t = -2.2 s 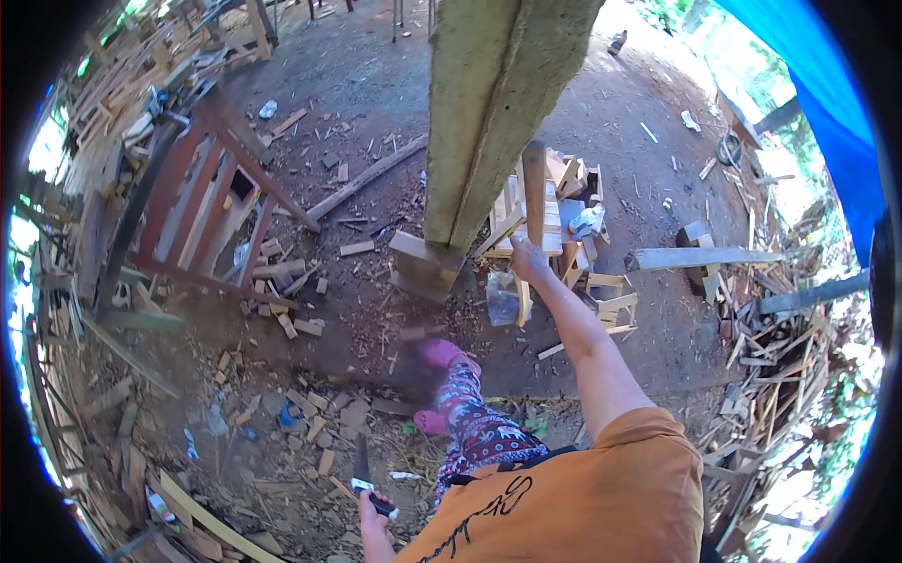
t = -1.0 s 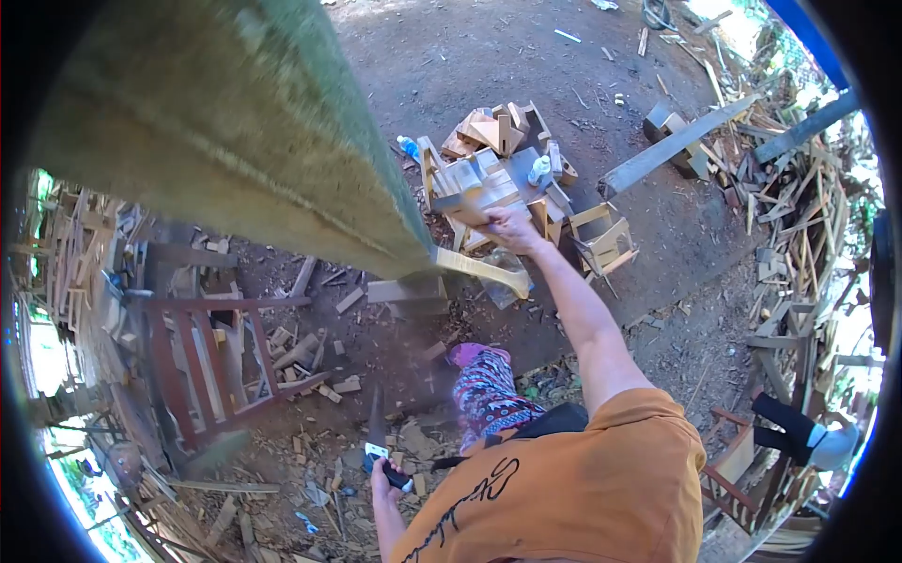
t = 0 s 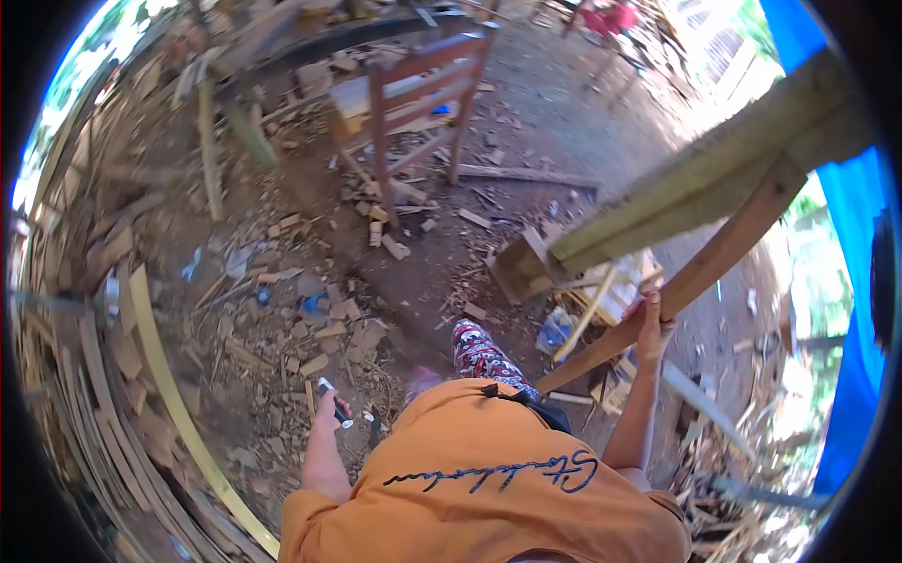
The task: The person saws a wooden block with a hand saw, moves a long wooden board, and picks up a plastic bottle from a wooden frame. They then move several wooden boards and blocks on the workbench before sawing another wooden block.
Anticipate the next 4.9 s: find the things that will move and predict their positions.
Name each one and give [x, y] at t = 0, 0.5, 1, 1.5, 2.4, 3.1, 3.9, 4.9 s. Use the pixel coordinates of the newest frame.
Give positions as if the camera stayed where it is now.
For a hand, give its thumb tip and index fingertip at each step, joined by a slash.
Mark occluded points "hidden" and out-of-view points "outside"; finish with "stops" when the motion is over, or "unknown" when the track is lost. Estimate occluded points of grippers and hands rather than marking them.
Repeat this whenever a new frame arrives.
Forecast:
hand saw: [331, 396] [346, 444] [268, 361] [199, 276] [196, 160] [181, 138] [209, 14] outside
long brown wooden board: [669, 298] [438, 127] [271, 31] [205, 20] [256, 19] [241, 14] [241, 14] [286, 7]
left hand: [334, 388]/[337, 399] [350, 432]/[354, 439] [274, 369]/[280, 374] [204, 283]/[205, 287] [176, 169]/[176, 171] [181, 150]/[181, 150] [207, 22]/[202, 23] [269, 14]/[261, 11]
right hand: [655, 293]/[648, 292] [429, 171]/[431, 178] [271, 84]/[273, 89] [230, 12]/[235, 19] outside/[288, 7] [270, 11]/[275, 12] [194, 20]/[194, 26] outside

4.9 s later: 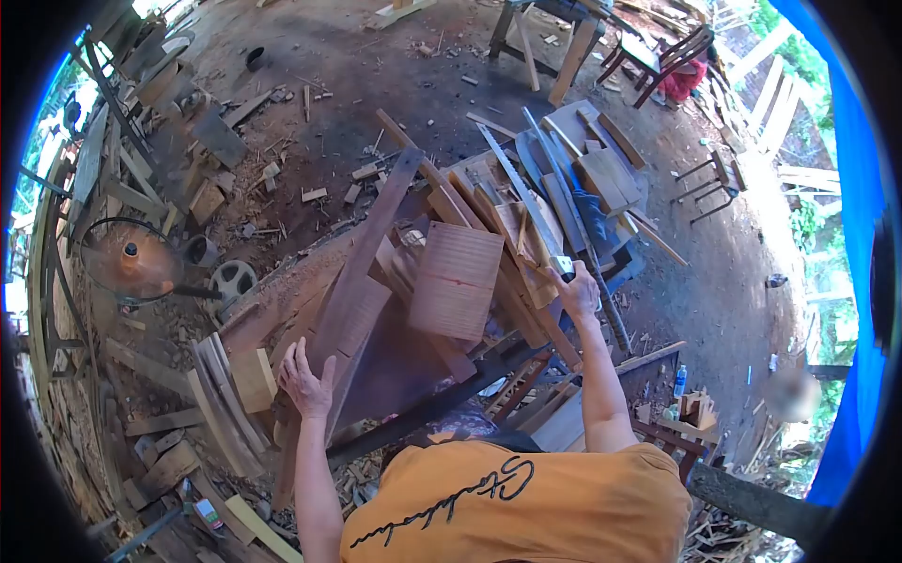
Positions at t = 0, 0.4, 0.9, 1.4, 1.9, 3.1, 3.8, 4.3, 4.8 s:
long brown wooden board: [345, 296] [342, 309] [341, 307] [345, 298] [338, 311] [315, 360] [311, 389] [314, 398] [312, 387]
wide wooden block with red line: [457, 280] [457, 280] [455, 281] [455, 285] [516, 245] [463, 277] stops
pale curved wooden slat: [217, 421] [217, 421] [217, 421] [217, 421] [217, 421] [217, 421] [217, 421] [213, 415] [193, 396]
left hand: [334, 360]/[299, 339] [335, 358]/[304, 337] [335, 357]/[303, 338] [334, 356]/[304, 338] [334, 355]/[303, 337] [319, 363]/[296, 349] [245, 414]/[224, 404] [221, 430]/[211, 429] [205, 423]/[195, 418]
right hand: [546, 271]/[571, 273] [555, 263]/[572, 253] [471, 291]/[496, 283] [471, 291]/[487, 291] [526, 244]/[545, 229] [456, 305]/[461, 277] [294, 361]/[283, 345] [295, 359]/[286, 345] [313, 350]/[306, 341]

